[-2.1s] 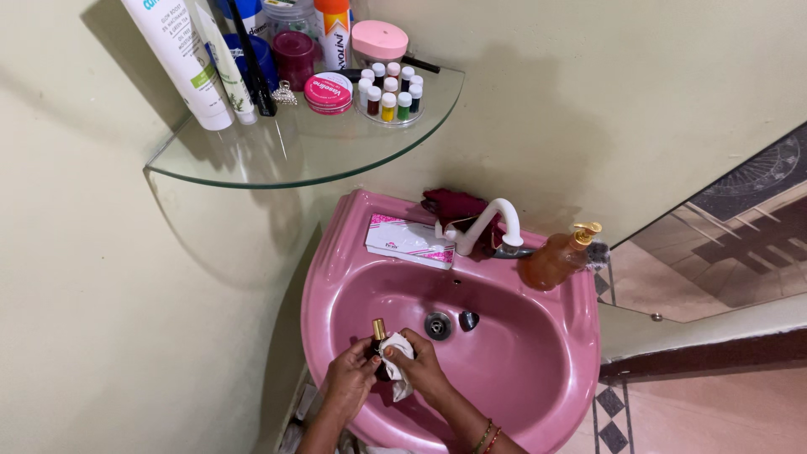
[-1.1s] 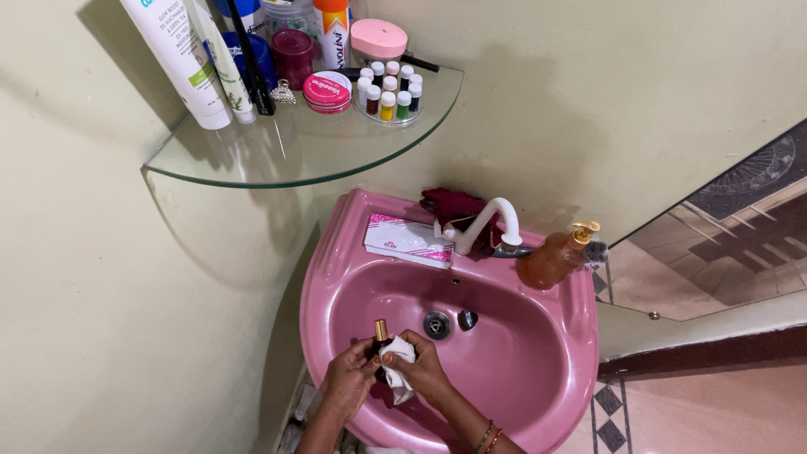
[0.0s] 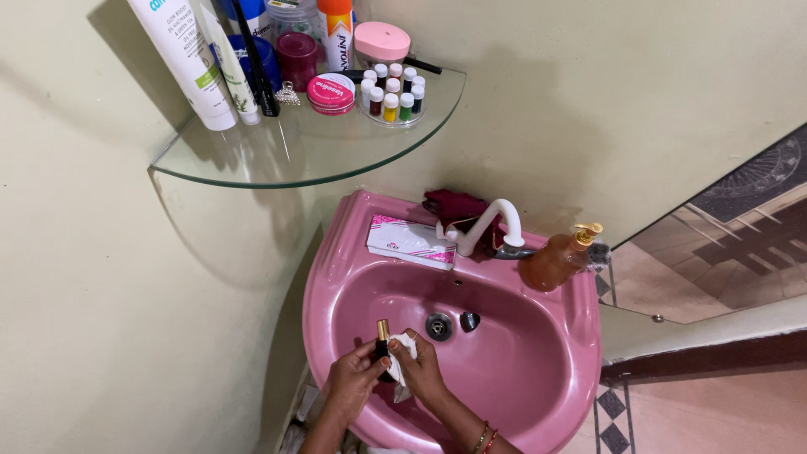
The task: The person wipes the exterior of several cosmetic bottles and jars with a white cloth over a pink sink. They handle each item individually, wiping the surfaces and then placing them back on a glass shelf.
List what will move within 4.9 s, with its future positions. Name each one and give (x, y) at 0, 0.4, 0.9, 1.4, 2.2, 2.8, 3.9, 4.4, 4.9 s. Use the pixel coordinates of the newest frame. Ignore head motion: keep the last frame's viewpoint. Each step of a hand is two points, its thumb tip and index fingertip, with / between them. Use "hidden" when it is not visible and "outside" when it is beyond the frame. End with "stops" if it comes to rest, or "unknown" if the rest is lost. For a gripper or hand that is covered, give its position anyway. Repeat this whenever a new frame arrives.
right hand: (393, 341)/(392, 349) (399, 336)/(392, 346) (388, 346)/(389, 347) (380, 365)/(389, 350) (374, 370)/(389, 351) (389, 342)/(390, 345) (399, 337)/(387, 350) (398, 336)/(386, 344) (383, 355)/(382, 342)

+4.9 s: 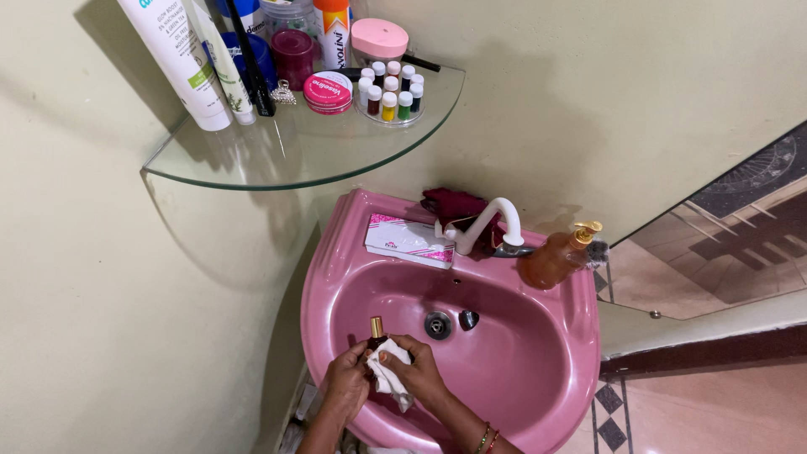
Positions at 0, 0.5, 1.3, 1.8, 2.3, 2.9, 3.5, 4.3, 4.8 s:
white cloth: (390, 372) (390, 374) (389, 378) (396, 375) (396, 378) (390, 378) (393, 376) (396, 376) (405, 378)
right hand: (382, 355)/(380, 341) (380, 361)/(378, 345) (376, 362)/(378, 350) (401, 337)/(385, 353) (404, 342)/(396, 339) (376, 358)/(370, 351) (390, 340)/(380, 356) (393, 340)/(383, 356) (394, 352)/(392, 347)

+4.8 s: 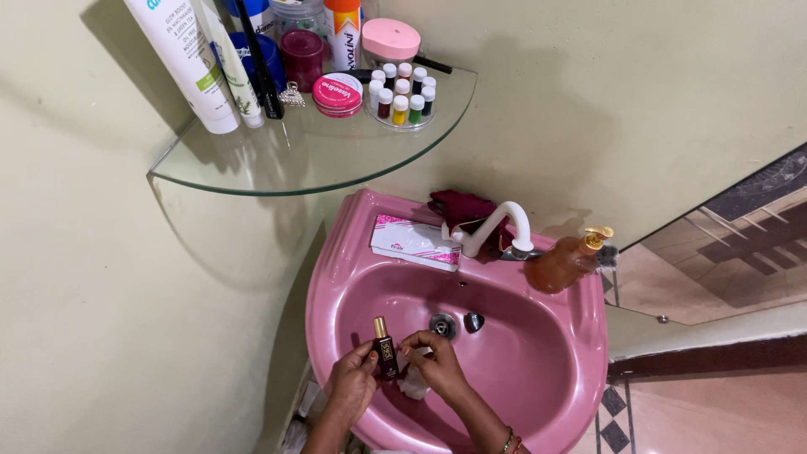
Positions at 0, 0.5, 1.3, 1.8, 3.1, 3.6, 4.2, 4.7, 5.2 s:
dark purple perfume bottle with gold cap: (385, 349) (387, 351) (403, 328) (458, 254) outside outside outside outside hidden
white cloth: (415, 377) (438, 366) stops
left hand: (375, 354)/(385, 341) (382, 360)/(385, 349) (396, 328)/(400, 303) (426, 257)/(435, 218) outside outside outside outside outside
right hand: (403, 351)/(401, 346) (391, 369)/(394, 349) (433, 343)/(425, 330) unknown

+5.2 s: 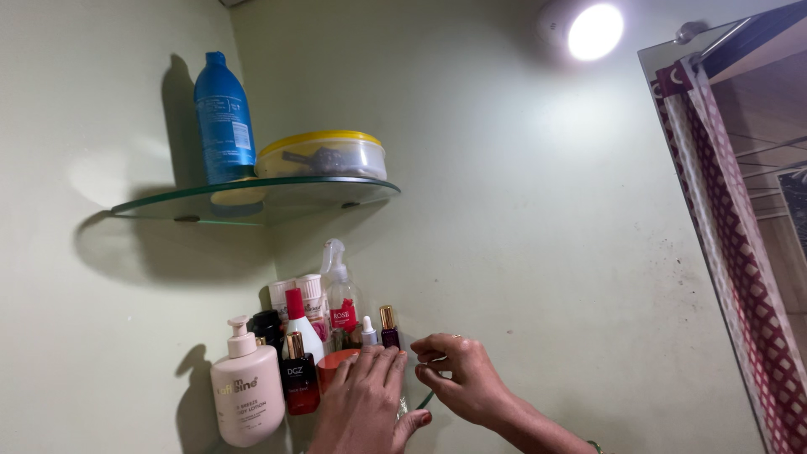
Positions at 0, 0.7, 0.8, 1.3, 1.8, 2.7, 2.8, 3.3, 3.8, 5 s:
left hand: (430, 422)/(395, 354) outside/(465, 445) outside outside outside outside outside outside outside outside
right hand: (420, 367)/(414, 344) outside/(460, 438) outside outside outside outside outside outside outside outside

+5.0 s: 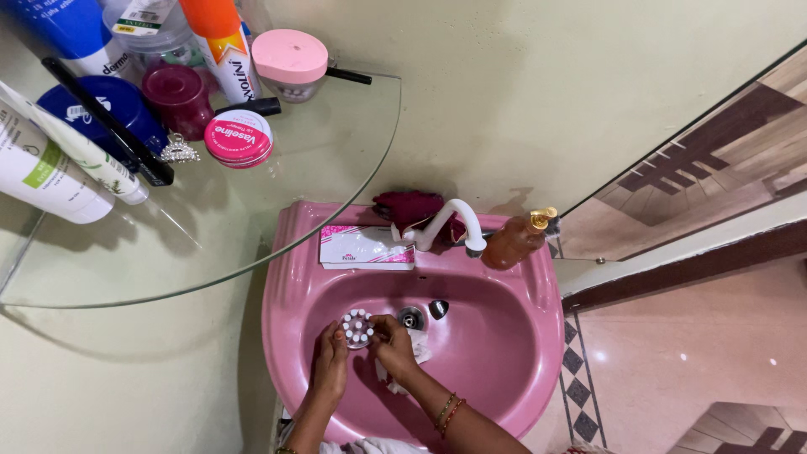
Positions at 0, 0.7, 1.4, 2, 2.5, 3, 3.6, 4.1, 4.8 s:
large white mCaffeine tube: (32, 166) (32, 166) (32, 166) (32, 166) (40, 203) (69, 210) (118, 235) (247, 280) (382, 335)
left hand: (336, 329)/(333, 322) (342, 332)/(337, 327) (322, 327)/(331, 299) (3, 397)/(6, 280) outside (14, 365)/(23, 254) (96, 297)/(118, 267) (250, 313)/(266, 318) (382, 421)/(381, 356)
right hand: (373, 341)/(368, 321) (380, 349)/(376, 318) (312, 368)/(301, 344) (55, 420)/(35, 292) outside outside (29, 430)/(18, 312) (226, 421)/(221, 343) (390, 402)/(396, 340)

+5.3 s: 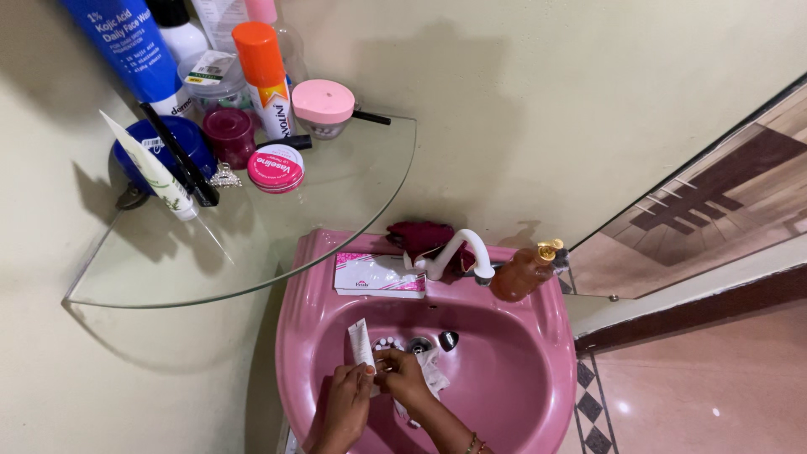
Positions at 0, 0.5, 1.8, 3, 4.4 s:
slim white tube with green leaf print: (151, 168) (151, 168) (151, 168) (159, 209) (302, 329)
left hand: (368, 367)/(368, 366) (376, 365)/(371, 372) (347, 331)/(359, 324) (162, 263)/(96, 209) (298, 351)/(300, 325)
right hand: (375, 378)/(372, 357) (370, 372)/(364, 357) (353, 361)/(348, 332) (179, 307)/(178, 214) (293, 382)/(311, 338)

